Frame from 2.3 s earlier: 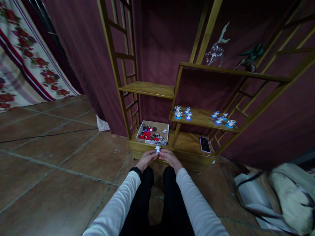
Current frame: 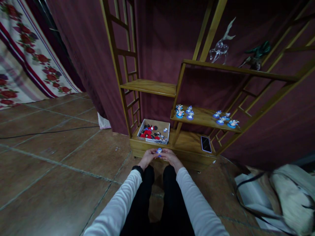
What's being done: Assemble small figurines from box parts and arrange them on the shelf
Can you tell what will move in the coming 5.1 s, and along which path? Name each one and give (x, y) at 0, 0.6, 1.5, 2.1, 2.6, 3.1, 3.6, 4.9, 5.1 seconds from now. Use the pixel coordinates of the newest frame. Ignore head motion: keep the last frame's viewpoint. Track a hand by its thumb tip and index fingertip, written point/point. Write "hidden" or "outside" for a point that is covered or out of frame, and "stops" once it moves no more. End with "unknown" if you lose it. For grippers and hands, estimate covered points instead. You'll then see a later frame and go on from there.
white and purple figurine on round purple base: (159, 152) (159, 152) (163, 153) (163, 154) (164, 154) (163, 153) (160, 152) (170, 150) (187, 139)
right hand: (160, 154)/(160, 152) (160, 153)/(159, 151) (162, 157)/(161, 151) (163, 158)/(162, 151) (163, 158)/(162, 152) (162, 157)/(162, 152) (161, 154)/(161, 152) (172, 151)/(170, 148) (188, 141)/(188, 136)

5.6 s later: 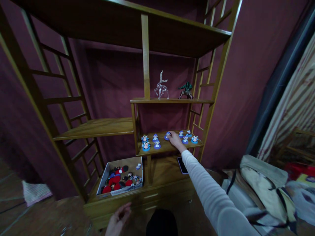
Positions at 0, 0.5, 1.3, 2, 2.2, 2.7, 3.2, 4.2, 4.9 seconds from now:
white and purple figurine on round purple base: (168, 136) (165, 136) (167, 143) (168, 143) stops
left hand: (132, 210)/(132, 205) (133, 209)/(133, 205) (132, 211)/(133, 207) (132, 210)/(133, 207) (132, 211)/(133, 207) (131, 213)/(132, 209) (129, 213)/(131, 210) (120, 217)/(123, 212) (104, 180)/(104, 178)
right hand: (168, 136)/(168, 133) (165, 137)/(165, 135) (167, 142)/(167, 140) (168, 144)/(167, 141) (167, 146)/(167, 141) (166, 148)/(167, 142) (166, 148)/(168, 139) (174, 153)/(178, 146) (131, 171)/(130, 171)

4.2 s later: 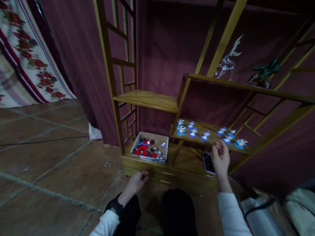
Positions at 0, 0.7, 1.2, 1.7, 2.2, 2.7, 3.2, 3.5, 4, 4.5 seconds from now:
left hand: (147, 177)/(149, 175) (138, 144)/(138, 141) (133, 142)/(133, 140) (139, 141)/(138, 138) stops
right hand: (215, 148)/(221, 141) (159, 145)/(158, 145) (160, 146)/(158, 146) (163, 145)/(160, 144) (161, 152)/(157, 153) (157, 158)/(153, 159) (162, 148)/(160, 144) (162, 150)/(158, 151) (155, 154)/(150, 150) (145, 155)/(146, 151)

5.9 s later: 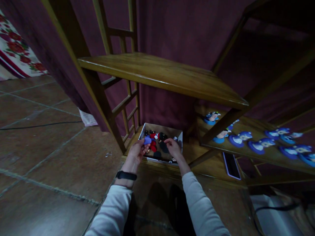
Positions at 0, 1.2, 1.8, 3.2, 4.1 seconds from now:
small figurine with round purple base: (147, 140) (150, 143) (153, 144) (146, 145) (138, 141)
left hand: (145, 140)/(145, 140) (151, 146)/(150, 138) (154, 146)/(153, 140) (145, 145)/(147, 140) (138, 142)/(136, 136)
right hand: (168, 144)/(164, 143) (173, 142)/(172, 135) (170, 145)/(169, 139) (175, 145)/(173, 140) (173, 145)/(169, 142)

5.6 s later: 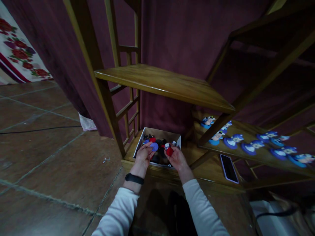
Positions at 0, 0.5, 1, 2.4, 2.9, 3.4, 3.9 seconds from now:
small figurine with round purple base: (154, 147) (158, 148) (162, 146) (161, 150) (158, 152) (159, 147) (163, 149)
left hand: (153, 148)/(152, 143) (156, 149)/(156, 143) (160, 147)/(157, 145) (159, 150)/(157, 150) (158, 150)/(155, 150) (158, 150)/(157, 144) (162, 149)/(161, 144)
right hand: (171, 147)/(170, 144) (165, 145)/(165, 143) (163, 147)/(162, 144) (162, 151)/(159, 149) (161, 153)/(158, 145) (164, 149)/(162, 142) (167, 147)/(165, 143)

